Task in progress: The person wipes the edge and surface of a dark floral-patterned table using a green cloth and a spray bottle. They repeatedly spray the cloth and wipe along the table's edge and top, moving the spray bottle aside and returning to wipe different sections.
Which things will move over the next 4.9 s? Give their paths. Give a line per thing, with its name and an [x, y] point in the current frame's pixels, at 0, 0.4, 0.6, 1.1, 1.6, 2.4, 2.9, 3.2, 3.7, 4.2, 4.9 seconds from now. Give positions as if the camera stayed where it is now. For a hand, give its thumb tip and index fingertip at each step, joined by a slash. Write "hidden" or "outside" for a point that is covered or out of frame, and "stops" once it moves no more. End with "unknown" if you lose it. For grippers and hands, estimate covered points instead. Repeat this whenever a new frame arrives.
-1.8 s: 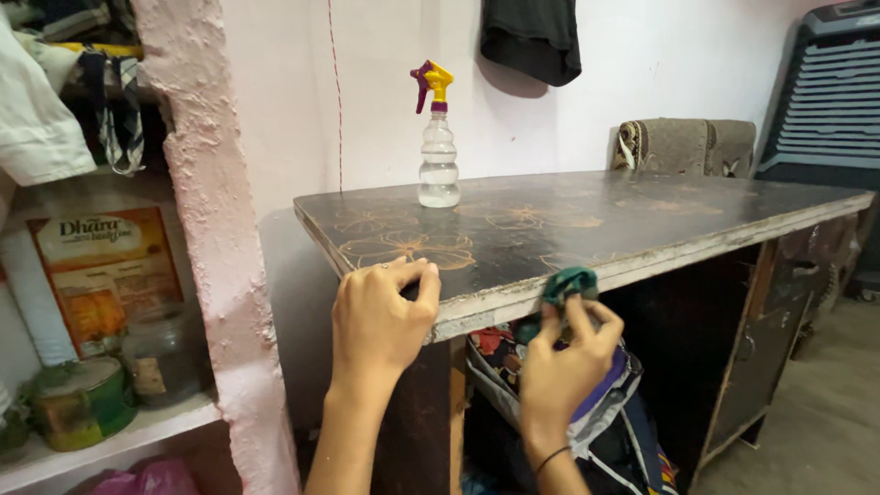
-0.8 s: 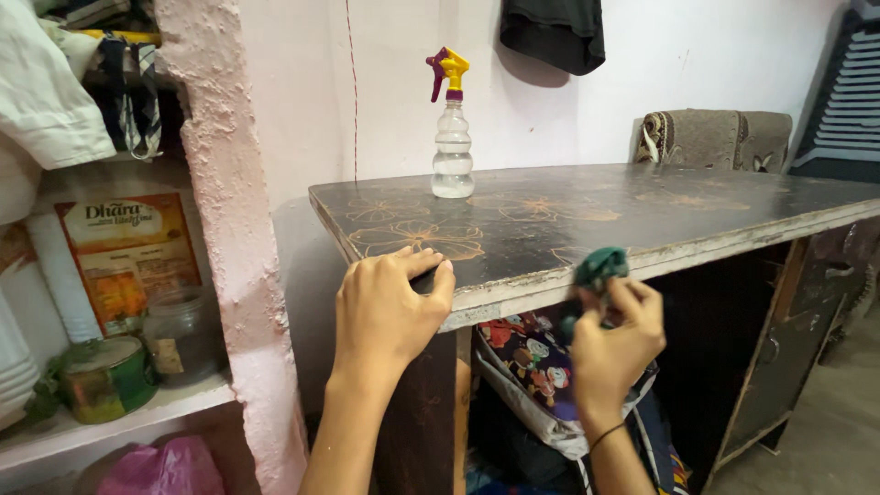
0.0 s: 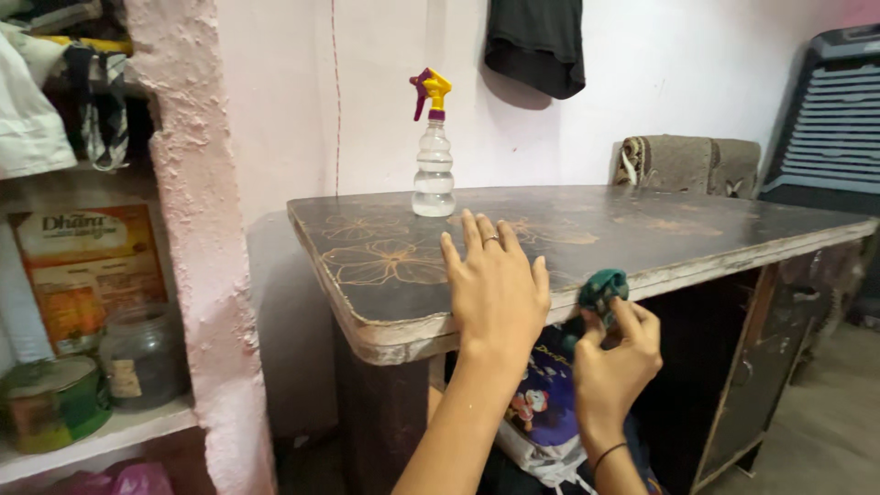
bunched green cloth: [602, 290] [595, 288] [619, 282] [614, 281] [575, 291] [596, 282] [578, 289] [620, 279] [595, 289] [582, 296] [590, 292]
right hand: [596, 314]/[613, 292] [594, 323]/[606, 296] [611, 302]/[628, 285] [607, 307]/[622, 289] [563, 326]/[578, 300] [594, 310]/[607, 287] [572, 329]/[585, 300] [610, 300]/[629, 286] [595, 328]/[604, 296] [580, 329]/[593, 305] [589, 327]/[599, 297]

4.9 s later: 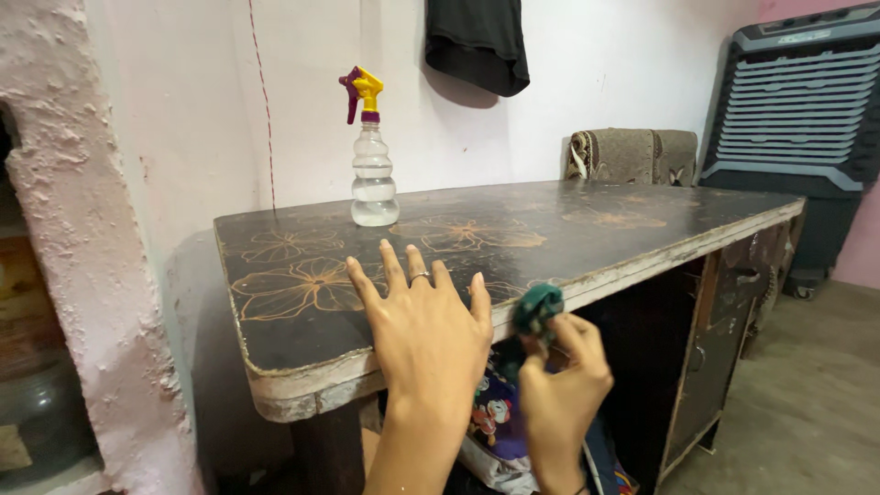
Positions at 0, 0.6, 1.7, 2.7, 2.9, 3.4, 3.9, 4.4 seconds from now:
bunched green cloth: [536, 308] [549, 306] [561, 302] [608, 283] [590, 289] [601, 286] [595, 284] [595, 290]
left hand: [474, 277]/[427, 255] [477, 276]/[429, 257] [470, 282]/[424, 252] [470, 276]/[413, 209] [468, 275]/[401, 231] [467, 276]/[407, 252] [472, 271]/[411, 251] [467, 281]/[417, 253]
right hand: [537, 346]/[545, 313] [547, 336]/[559, 310] [564, 334]/[570, 306] [607, 303]/[616, 284] [587, 314]/[596, 293] [597, 306]/[606, 285] [592, 304]/[599, 286] [596, 316]/[602, 294]

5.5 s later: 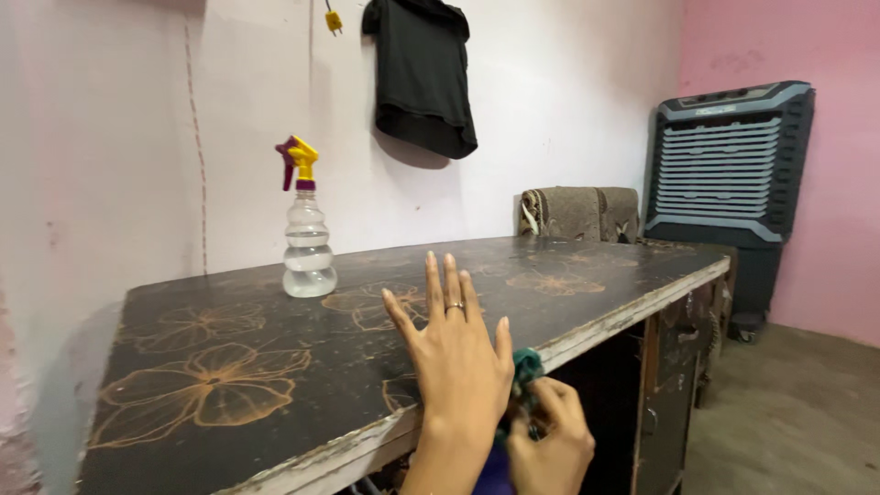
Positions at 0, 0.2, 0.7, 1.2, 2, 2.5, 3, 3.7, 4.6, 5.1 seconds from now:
bunched green cloth: [527, 368] [525, 359] [520, 370] [522, 366] [559, 348] [538, 358] [541, 358] [544, 357] [573, 343] [564, 354]
left hand: [498, 320]/[459, 267] [498, 321]/[458, 267] [485, 322]/[449, 272] [489, 323]/[447, 275] [486, 321]/[448, 279] [491, 323]/[450, 276] [490, 324]/[446, 278] [487, 324]/[431, 272] [492, 326]/[432, 289] [497, 336]/[435, 299]
right hand: [523, 406]/[534, 378] [531, 394]/[539, 366] [523, 402]/[529, 370] [522, 396]/[530, 370] [567, 374]/[569, 348] [547, 390]/[549, 357] [540, 385]/[551, 358] [545, 385]/[552, 360] [572, 360]/[575, 341] [565, 377]/[572, 354]

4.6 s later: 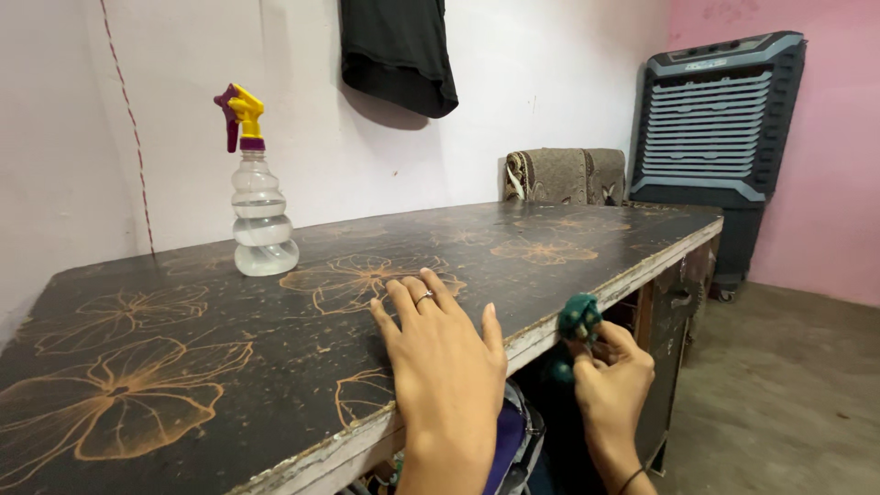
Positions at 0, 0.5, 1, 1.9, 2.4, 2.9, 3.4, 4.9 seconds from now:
bunched green cloth: [579, 319] [569, 332] [551, 344] [571, 331] [608, 302] [597, 324] [607, 327] [620, 301]
left hand: [488, 305]/[417, 264] [493, 317]/[421, 275] [503, 319]/[439, 267] [498, 324]/[439, 275] [493, 316]/[436, 271] [503, 329]/[439, 279] [515, 333]/[445, 283] [507, 323]/[464, 287]
right hand: [577, 338]/[581, 317] [570, 358]/[578, 331] [552, 373]/[566, 346] [577, 359]/[584, 336] [614, 327]/[621, 303] [603, 351]/[608, 328] [602, 340]/[619, 329] [612, 315]/[625, 297]

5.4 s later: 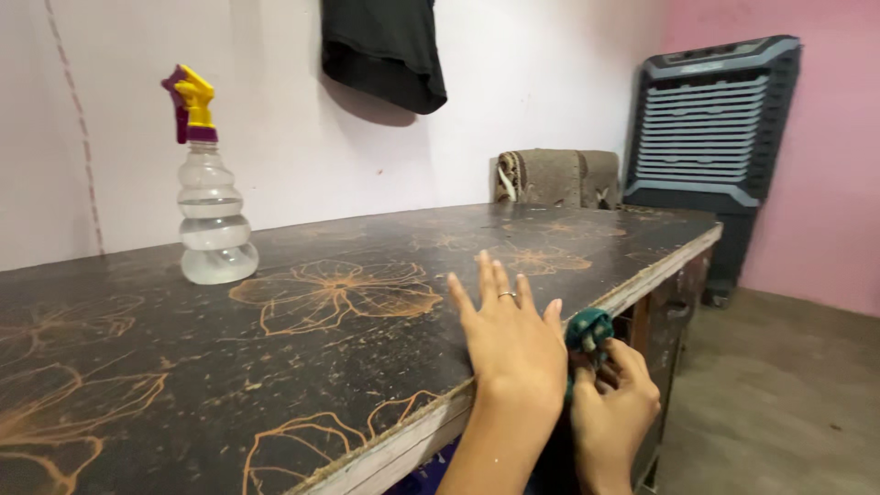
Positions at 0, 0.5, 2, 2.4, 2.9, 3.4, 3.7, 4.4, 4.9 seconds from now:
bunched green cloth: [588, 331] [604, 315] [613, 322] [632, 303] [619, 318] [626, 307] [635, 300] [626, 306] [632, 302]
left hand: [555, 304]/[517, 269] [562, 313]/[503, 274] [578, 318]/[507, 278] [580, 318]/[510, 280] [580, 318]/[511, 272] [576, 317]/[507, 272] [580, 315]/[513, 270] [578, 318]/[507, 274] [576, 312]/[496, 262]
right hand: [582, 352]/[603, 339] [596, 329]/[608, 317] [609, 337]/[618, 320] [639, 323]/[641, 299] [627, 339]/[630, 317] [620, 321]/[636, 305] [644, 320]/[644, 295] [637, 331]/[638, 303] [634, 316]/[640, 304]

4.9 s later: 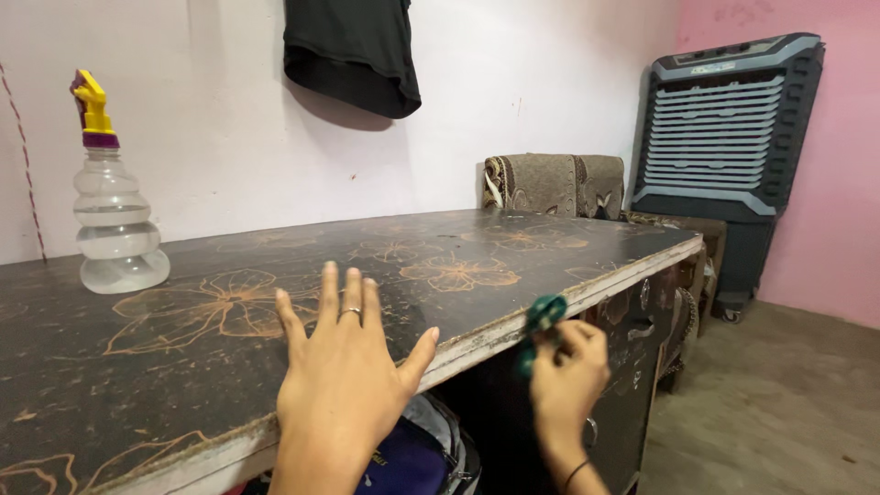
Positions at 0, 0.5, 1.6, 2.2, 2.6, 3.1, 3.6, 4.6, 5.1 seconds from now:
bunched green cloth: [545, 318] [571, 300] [554, 312] [593, 293] [555, 304] [579, 292] [589, 285] [564, 288] [581, 282]
left hand: [431, 330]/[362, 272] [459, 295]/[402, 259] [526, 276]/[482, 241] [517, 275]/[476, 241] [516, 275]/[466, 247] [506, 273]/[461, 243] [506, 274]/[456, 247] [516, 270]/[464, 239] [515, 272]/[461, 242]
right hand: [544, 333]/[553, 320] [575, 320]/[581, 300] [563, 342]/[569, 319] [590, 306]/[605, 292] [556, 322]/[566, 307] [571, 313]/[585, 297] [586, 302]/[597, 284] [560, 313]/[567, 298] [577, 304]/[585, 290]

